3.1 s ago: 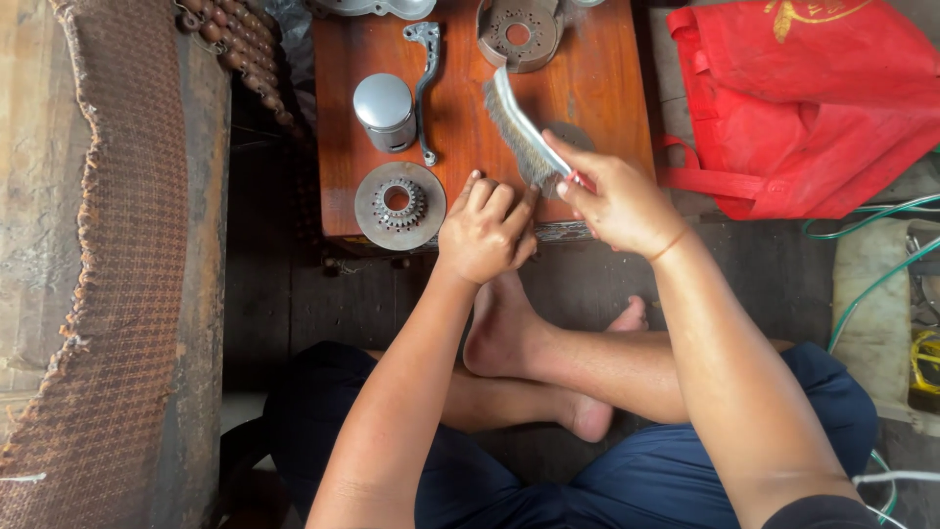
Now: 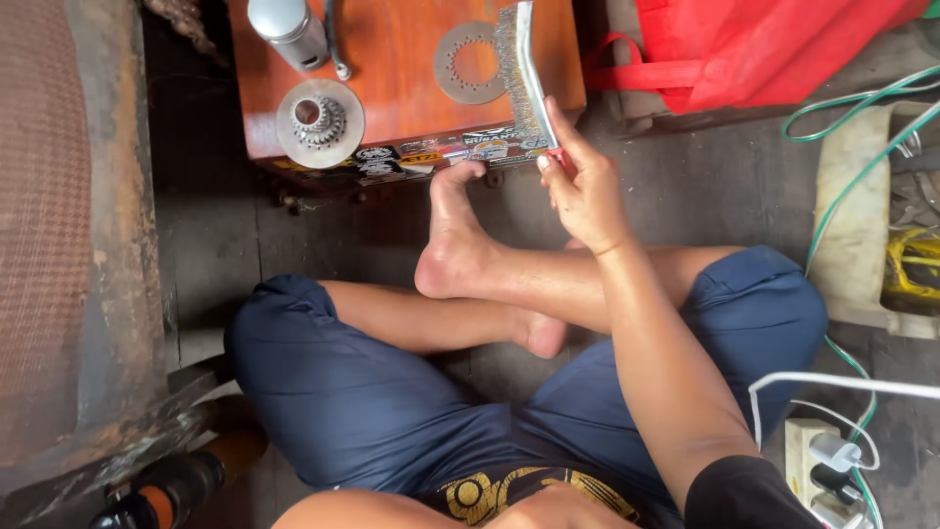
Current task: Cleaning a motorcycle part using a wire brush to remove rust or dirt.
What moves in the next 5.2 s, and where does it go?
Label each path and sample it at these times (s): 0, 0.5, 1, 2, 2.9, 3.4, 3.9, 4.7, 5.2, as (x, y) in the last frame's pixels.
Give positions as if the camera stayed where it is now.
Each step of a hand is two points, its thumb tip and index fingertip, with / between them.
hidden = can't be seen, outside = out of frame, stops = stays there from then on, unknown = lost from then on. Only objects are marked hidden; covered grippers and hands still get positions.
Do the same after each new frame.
wire brush with red handle: (532, 100) (579, 89) (653, 60) (584, 27) (592, 32) (579, 30) (590, 42) (588, 54) (589, 32)
flat toothed metal clutch plate: (474, 63) (474, 63) (551, 61) (539, 58) (553, 59) stops
right hand: (541, 169)/(548, 104) (580, 158)/(594, 93) (636, 124)/(676, 63) (606, 96)/(597, 34) (613, 100)/(608, 44) (603, 105)/(596, 44) (613, 118)/(603, 57) (618, 127)/(604, 65) (613, 105)/(605, 43)

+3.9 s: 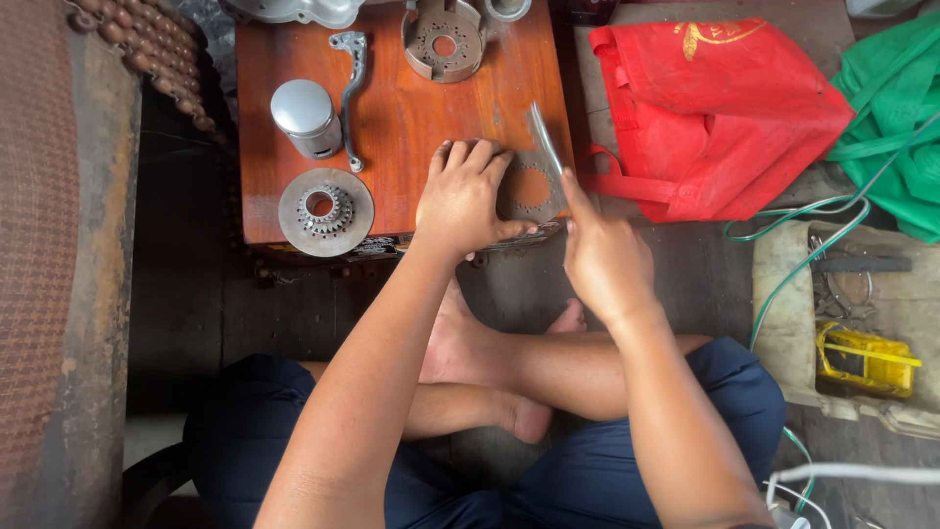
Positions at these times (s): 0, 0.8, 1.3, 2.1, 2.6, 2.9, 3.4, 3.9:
wire brush with red handle: (554, 162) (554, 173) (552, 153) (566, 202) (559, 176) (552, 153) (555, 160) (558, 188)
right hand: (578, 229)/(566, 175) (585, 239)/(568, 182) (578, 218)/(566, 162) (593, 269)/(579, 209) (589, 244)/(575, 188) (581, 217)/(570, 163) (585, 223)/(573, 172) (590, 253)/(572, 196)

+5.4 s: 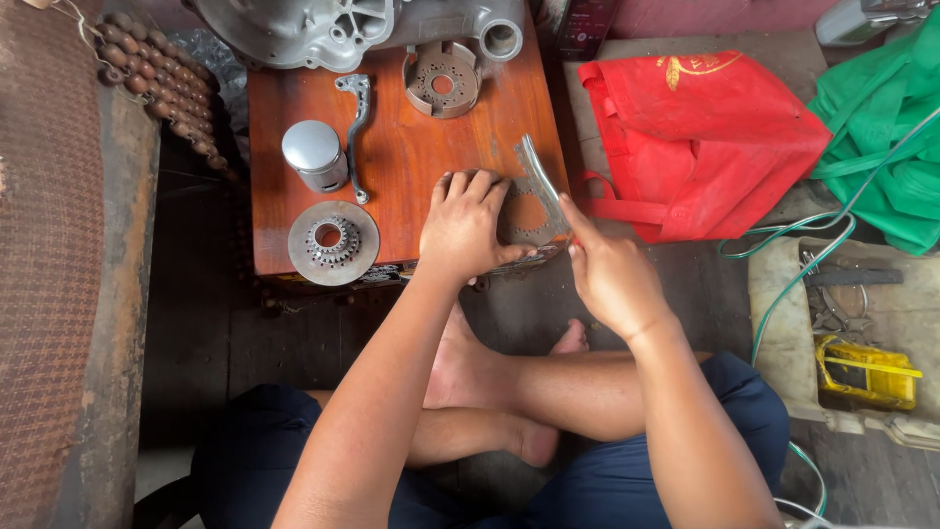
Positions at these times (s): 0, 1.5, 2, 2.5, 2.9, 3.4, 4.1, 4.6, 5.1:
wire brush with red handle: (546, 191) (551, 210) (551, 200) (541, 168) (551, 194) (561, 222) (542, 210) (554, 233) (541, 193)
left hand: (525, 253)/(504, 183) (526, 255)/(504, 184) (529, 252)/(506, 182) (530, 248)/(507, 179) (531, 249)/(506, 181) (529, 248)/(502, 181) (529, 239)/(501, 175) (518, 228)/(494, 172) (522, 231)/(497, 173)
right hand: (581, 252)/(562, 198) (586, 275)/(564, 220) (584, 265)/(564, 209) (573, 227)/(557, 173) (585, 255)/(568, 203) (590, 284)/(575, 227) (579, 273)/(558, 217) (594, 294)/(570, 238) (572, 260)/(556, 204)

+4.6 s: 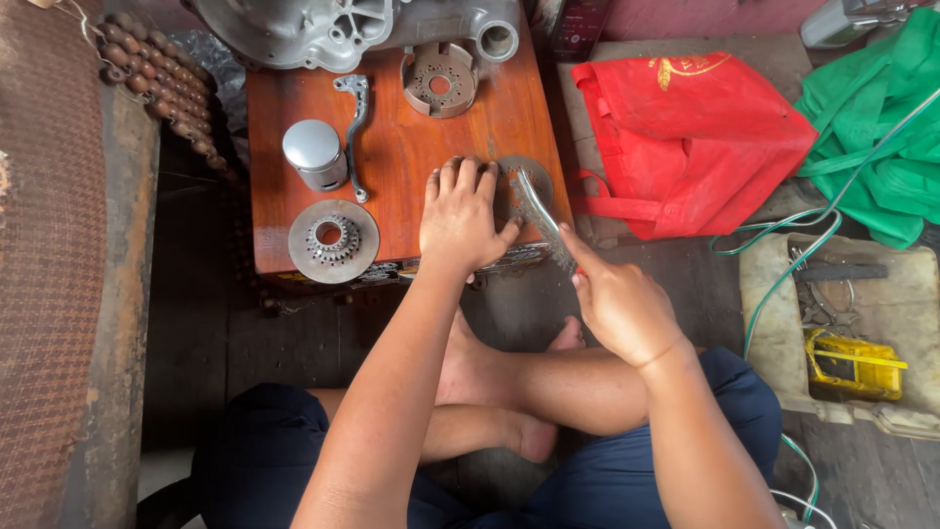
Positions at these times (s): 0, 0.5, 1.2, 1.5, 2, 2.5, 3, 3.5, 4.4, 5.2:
wire brush with red handle: (548, 225) (535, 186) (545, 216) (531, 192) (547, 219) (550, 220) (533, 198) (522, 208) (533, 215) (509, 189)
left hand: (512, 222)/(488, 167) (517, 225)/(491, 167) (516, 226)/(490, 169) (516, 225)/(493, 167) (516, 224)/(491, 168) (514, 225)/(490, 169) (505, 221)/(494, 175) (506, 222)/(484, 175) (493, 262)/(488, 203) (494, 259)/(494, 208)
right hand: (587, 284)/(564, 230) (565, 252)/(549, 196) (581, 278)/(561, 222) (568, 247)/(548, 197) (581, 280)/(562, 226) (584, 284)/(564, 226) (567, 260)/(550, 205) (557, 270)/(541, 214) (561, 276)/(547, 222) (542, 242)/(525, 192)

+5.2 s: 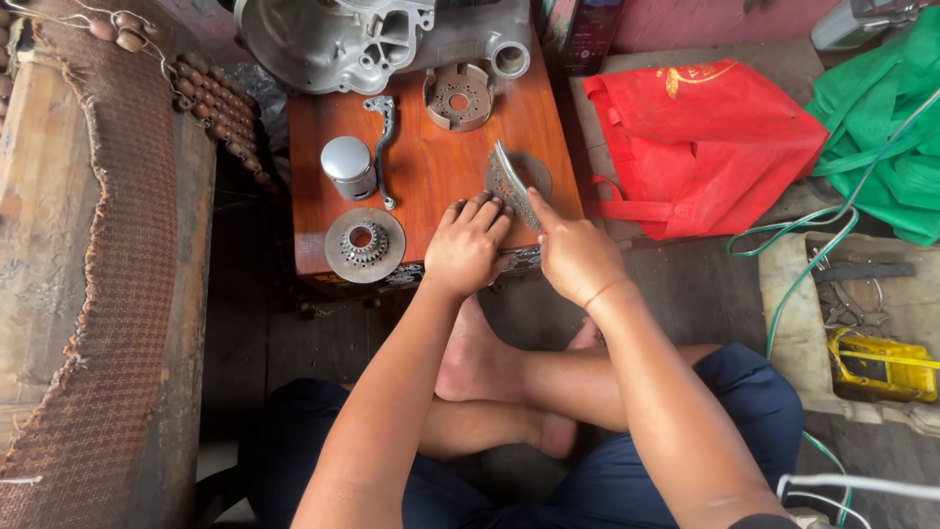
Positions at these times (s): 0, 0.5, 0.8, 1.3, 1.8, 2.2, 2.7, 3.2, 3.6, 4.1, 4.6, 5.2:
wire brush with red handle: (519, 191) (525, 207) (525, 204) (497, 169) (516, 199) (505, 174) (525, 154) (514, 163) (502, 167) (515, 163) (519, 164) (535, 162)
right hand: (550, 240)/(534, 194) (560, 262)/(540, 213) (561, 263)/(541, 211) (538, 207)/(514, 163) (563, 242)/(537, 199) (548, 215)/(519, 172) (560, 201)/(537, 159) (552, 208)/(528, 164) (543, 211)/(514, 167) (554, 210)/(530, 164) (558, 212)/(530, 167) (563, 212)/(544, 166)

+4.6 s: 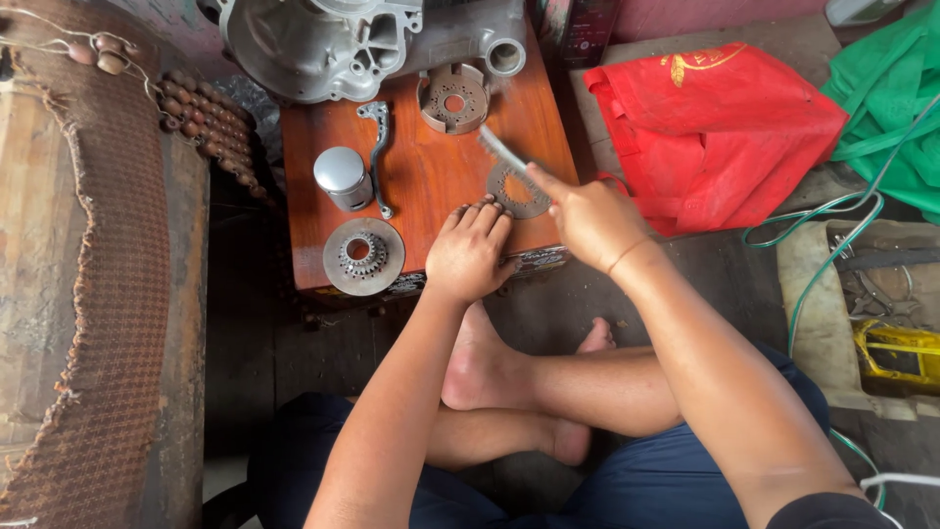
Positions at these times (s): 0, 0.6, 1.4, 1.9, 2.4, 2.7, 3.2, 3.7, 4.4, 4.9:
wire brush with red handle: (517, 166) (534, 162) (544, 161) (534, 162) (555, 199) (539, 140) (549, 190) (549, 189) (559, 198) (541, 155)
left hand: (511, 265)/(507, 213) (514, 261)/(508, 215) (516, 259)/(523, 220) stops
right hand: (560, 213)/(529, 168) (565, 212)/(543, 166) (575, 216)/(558, 167) (570, 215)/(551, 168) (593, 258)/(574, 205) (566, 200)/(555, 147) (590, 245)/(568, 195) (587, 247)/(566, 196) (593, 259)/(575, 206) (571, 213)/(556, 160)

